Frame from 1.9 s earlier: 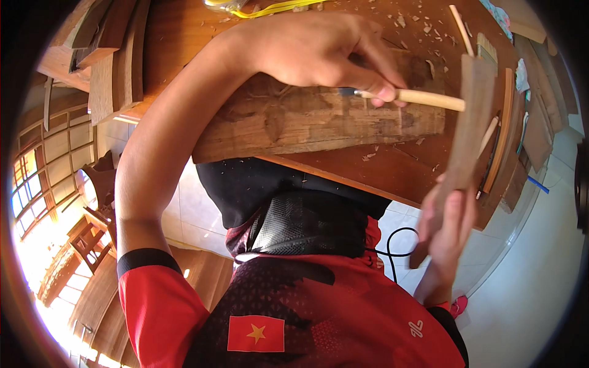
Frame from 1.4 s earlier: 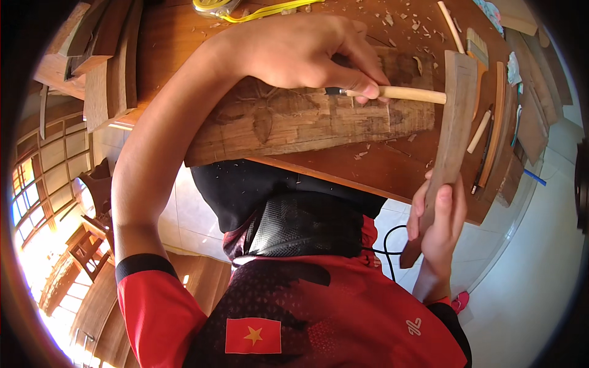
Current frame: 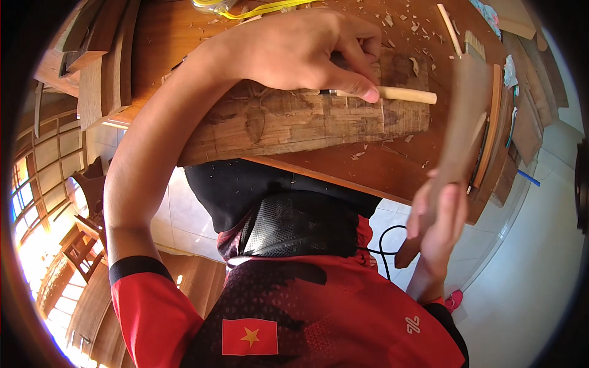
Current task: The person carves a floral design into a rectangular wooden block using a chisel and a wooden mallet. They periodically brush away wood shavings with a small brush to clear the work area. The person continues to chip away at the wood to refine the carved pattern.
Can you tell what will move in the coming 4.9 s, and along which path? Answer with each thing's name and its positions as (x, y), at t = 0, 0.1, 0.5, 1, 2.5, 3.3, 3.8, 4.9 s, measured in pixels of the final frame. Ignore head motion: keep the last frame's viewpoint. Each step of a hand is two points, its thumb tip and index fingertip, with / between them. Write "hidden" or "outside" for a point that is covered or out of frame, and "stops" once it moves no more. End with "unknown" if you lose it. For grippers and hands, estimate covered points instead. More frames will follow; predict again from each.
small chisel with pale wooden handle: (380, 93) (382, 91) (378, 91) (374, 91) (370, 84) (370, 82) (355, 55) (187, 29)
long flat wooden mallet stick: (456, 161) (457, 159) (468, 163) (432, 160) (435, 147) (441, 140) (438, 131) (325, 46)
left hand: (376, 99)/(374, 87) (377, 96)/(375, 88) (378, 95)/(376, 89) (375, 98)/(372, 92) (367, 87)/(364, 86) (367, 92)/(357, 91) (334, 76)/(337, 75) (194, 43)/(205, 40)
right hand: (454, 182)/(430, 172) (461, 180)/(439, 170) (461, 180)/(435, 169) (449, 178)/(424, 169) (447, 171)/(416, 162) (461, 161)/(435, 152) (450, 157)/(422, 152) (310, 97)/(334, 63)

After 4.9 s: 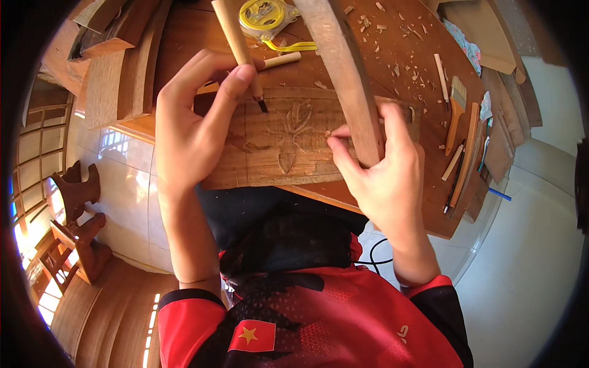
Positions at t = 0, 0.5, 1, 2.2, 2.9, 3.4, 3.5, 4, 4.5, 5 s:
small chisel with pale wooden handle: (240, 53) (241, 60) (239, 71) (377, 109) (379, 110) (383, 100) (379, 95) (381, 105) (379, 104) (378, 108)
long flat wooden mallet stick: (354, 97) (355, 97) (388, 22) (443, 134) (445, 147) (449, 134) (450, 132) (448, 133) (448, 129) (445, 141)
left hand: (249, 71)/(253, 69) (247, 78)/(255, 76) (245, 82)/(251, 82) (360, 122)/(355, 110) (365, 117)/(360, 107) (369, 109)/(361, 101) (369, 105)/(361, 98) (371, 115)/(364, 106) (371, 114)/(365, 106) (375, 122)/(370, 112)
right hand: (337, 137)/(360, 112) (325, 133)/(353, 109) (368, 63)/(387, 52) (433, 155)/(438, 138) (439, 179)/(436, 162) (446, 169)/(437, 152) (447, 168)/(438, 152) (444, 170)/(438, 153) (452, 162)/(436, 148) (448, 165)/(429, 152)

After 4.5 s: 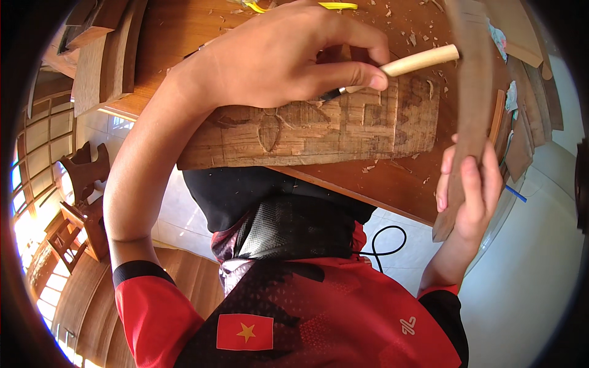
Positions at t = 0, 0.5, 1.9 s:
long flat wooden mallet stick: (474, 112) (470, 126) (448, 125)
right hand: (476, 153)/(458, 134) (472, 157)/(450, 138) (465, 139)/(443, 124)

